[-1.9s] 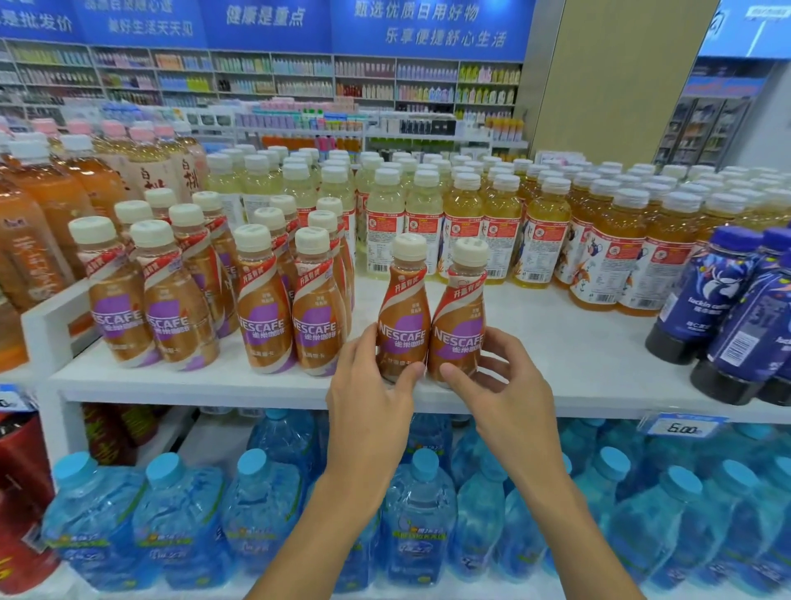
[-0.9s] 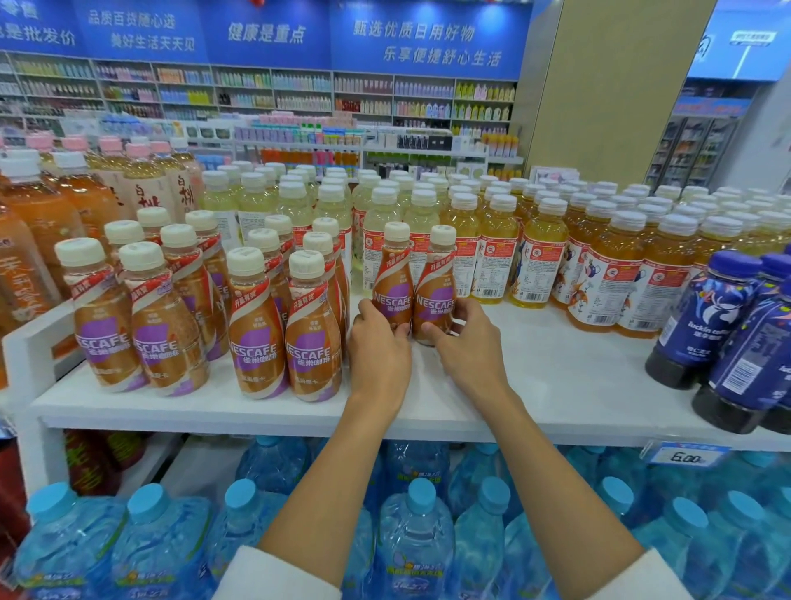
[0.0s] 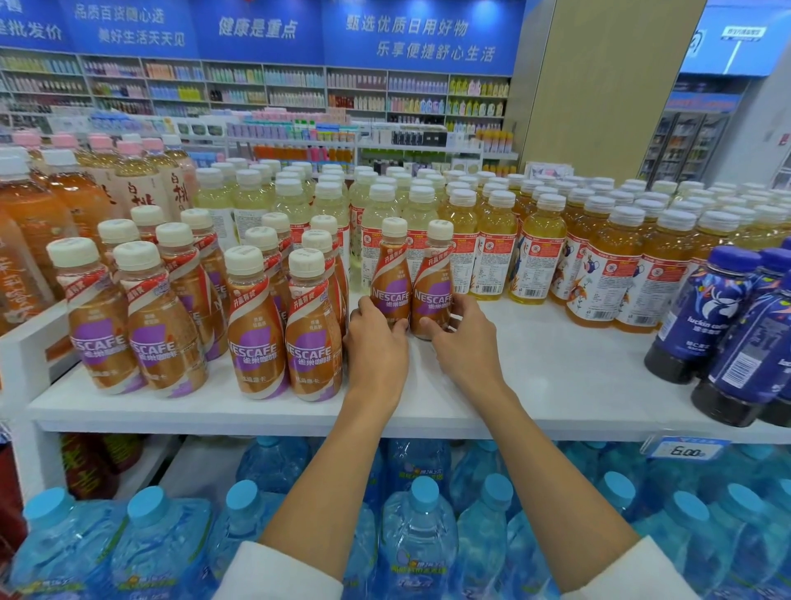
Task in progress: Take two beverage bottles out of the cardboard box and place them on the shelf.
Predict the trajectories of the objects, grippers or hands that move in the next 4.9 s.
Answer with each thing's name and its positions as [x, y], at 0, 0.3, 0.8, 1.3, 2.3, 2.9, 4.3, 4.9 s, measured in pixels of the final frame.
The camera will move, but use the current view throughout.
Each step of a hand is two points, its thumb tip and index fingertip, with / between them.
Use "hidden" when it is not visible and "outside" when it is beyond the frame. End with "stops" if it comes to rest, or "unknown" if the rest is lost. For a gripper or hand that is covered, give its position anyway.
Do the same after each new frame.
Nescafe coffee bottle: [392, 277] [390, 277] [396, 231] stops
left hand: [402, 318]/[375, 301] [403, 318]/[377, 303] [412, 356]/[391, 326] [378, 574]/[357, 513] unknown
right hand: [420, 318]/[441, 294] [420, 319]/[440, 291] [440, 362]/[459, 340] [508, 583]/[508, 540] outside unknown

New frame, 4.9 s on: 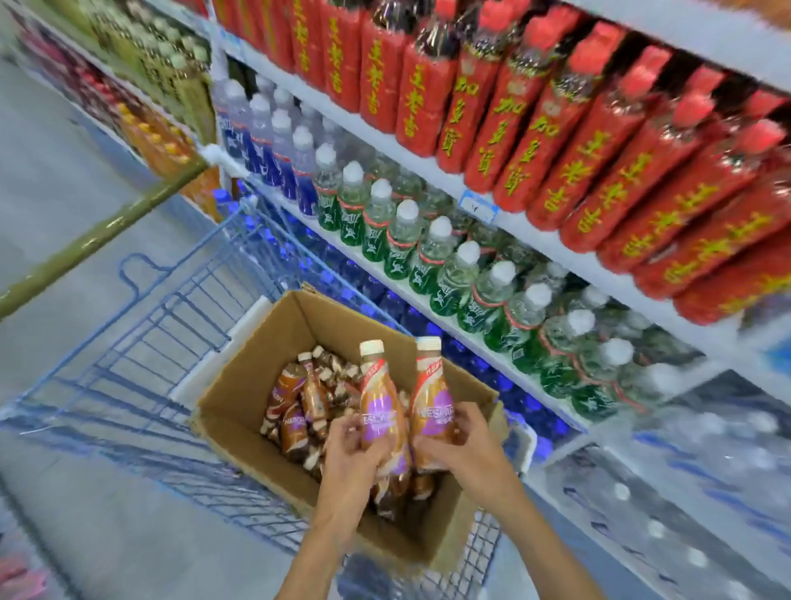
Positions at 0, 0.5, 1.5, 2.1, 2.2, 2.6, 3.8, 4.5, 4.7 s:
Nescafe coffee bottle: [381, 412] outside outside outside outside outside outside outside outside
Nescafe coffee bottle: [431, 406] outside outside hidden outside outside outside outside outside
left hand: [392, 437]/[374, 420] outside outside outside outside outside outside outside outside
right hand: [411, 444]/[437, 414] outside outside unknown

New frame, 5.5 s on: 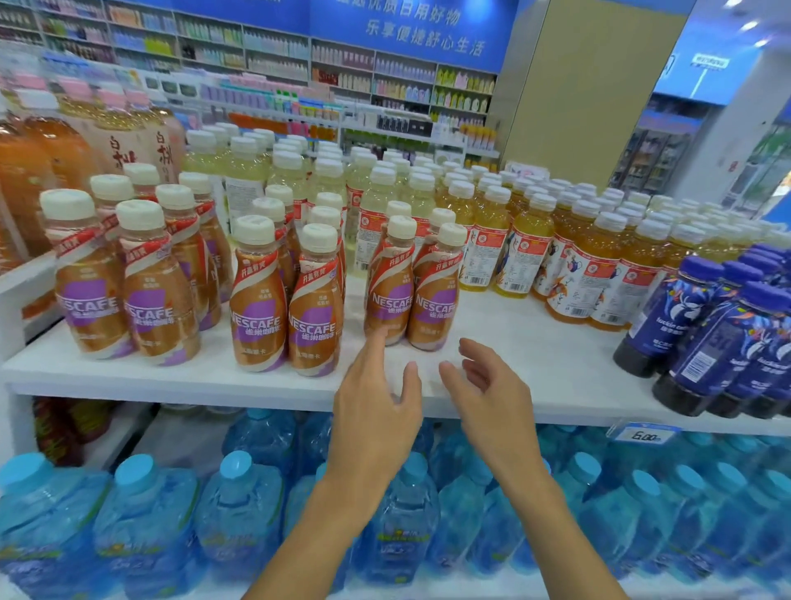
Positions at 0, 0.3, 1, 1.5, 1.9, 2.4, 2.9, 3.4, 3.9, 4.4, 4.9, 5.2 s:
left hand: [414, 366]/[387, 322] [399, 467]/[379, 416] outside unknown
right hand: [447, 366]/[462, 340] [488, 452]/[493, 420] outside outside unknown

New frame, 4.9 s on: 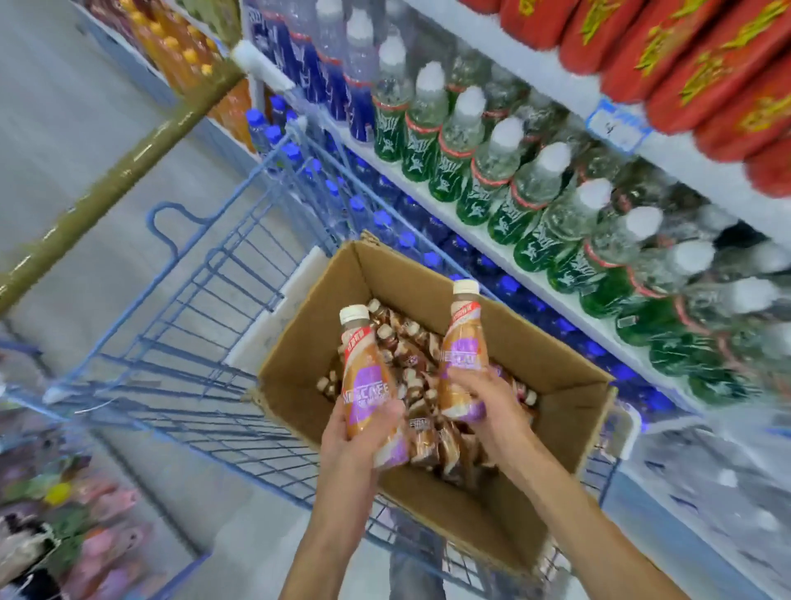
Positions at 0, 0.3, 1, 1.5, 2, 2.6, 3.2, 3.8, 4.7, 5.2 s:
Nescafe coffee bottle: [372, 390] [599, 425] hidden hidden hidden hidden hidden hidden hidden hidden
Nescafe coffee bottle: [463, 354] [667, 443] hidden hidden hidden hidden hidden hidden hidden hidden
left hand: [414, 415]/[387, 387] [693, 519]/[636, 444] unknown
right hand: [441, 373]/[445, 360] [695, 510]/[638, 457] unknown

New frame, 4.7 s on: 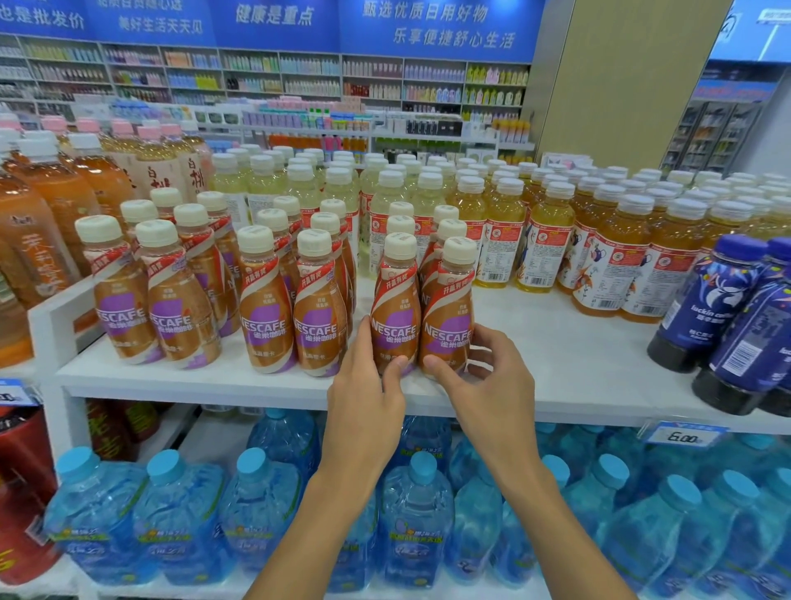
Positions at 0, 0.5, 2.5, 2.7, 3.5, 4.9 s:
right hand: [425, 356]/[463, 323] [425, 358]/[463, 322] outside outside outside outside

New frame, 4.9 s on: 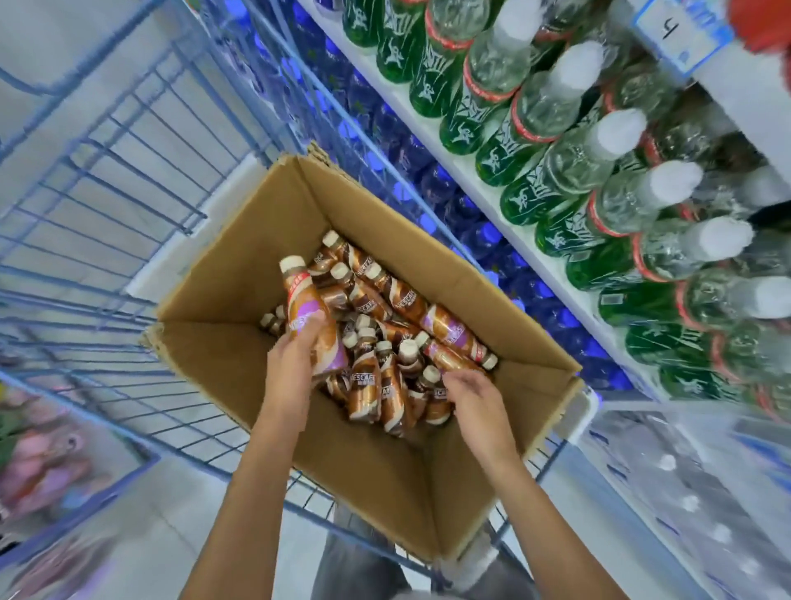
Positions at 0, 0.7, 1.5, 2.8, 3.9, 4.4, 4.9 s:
Nescafe coffee bottle: [311, 319] [329, 387] [419, 477] hidden hidden hidden hidden
Nescafe coffee bottle: [447, 358] [443, 356] [612, 497] hidden hidden hidden hidden
left hand: [325, 319]/[323, 327] [338, 394]/[342, 383] [441, 541]/[427, 434] unknown
right hand: [448, 374]/[447, 371] [443, 374]/[466, 349] outside/[553, 483] unknown

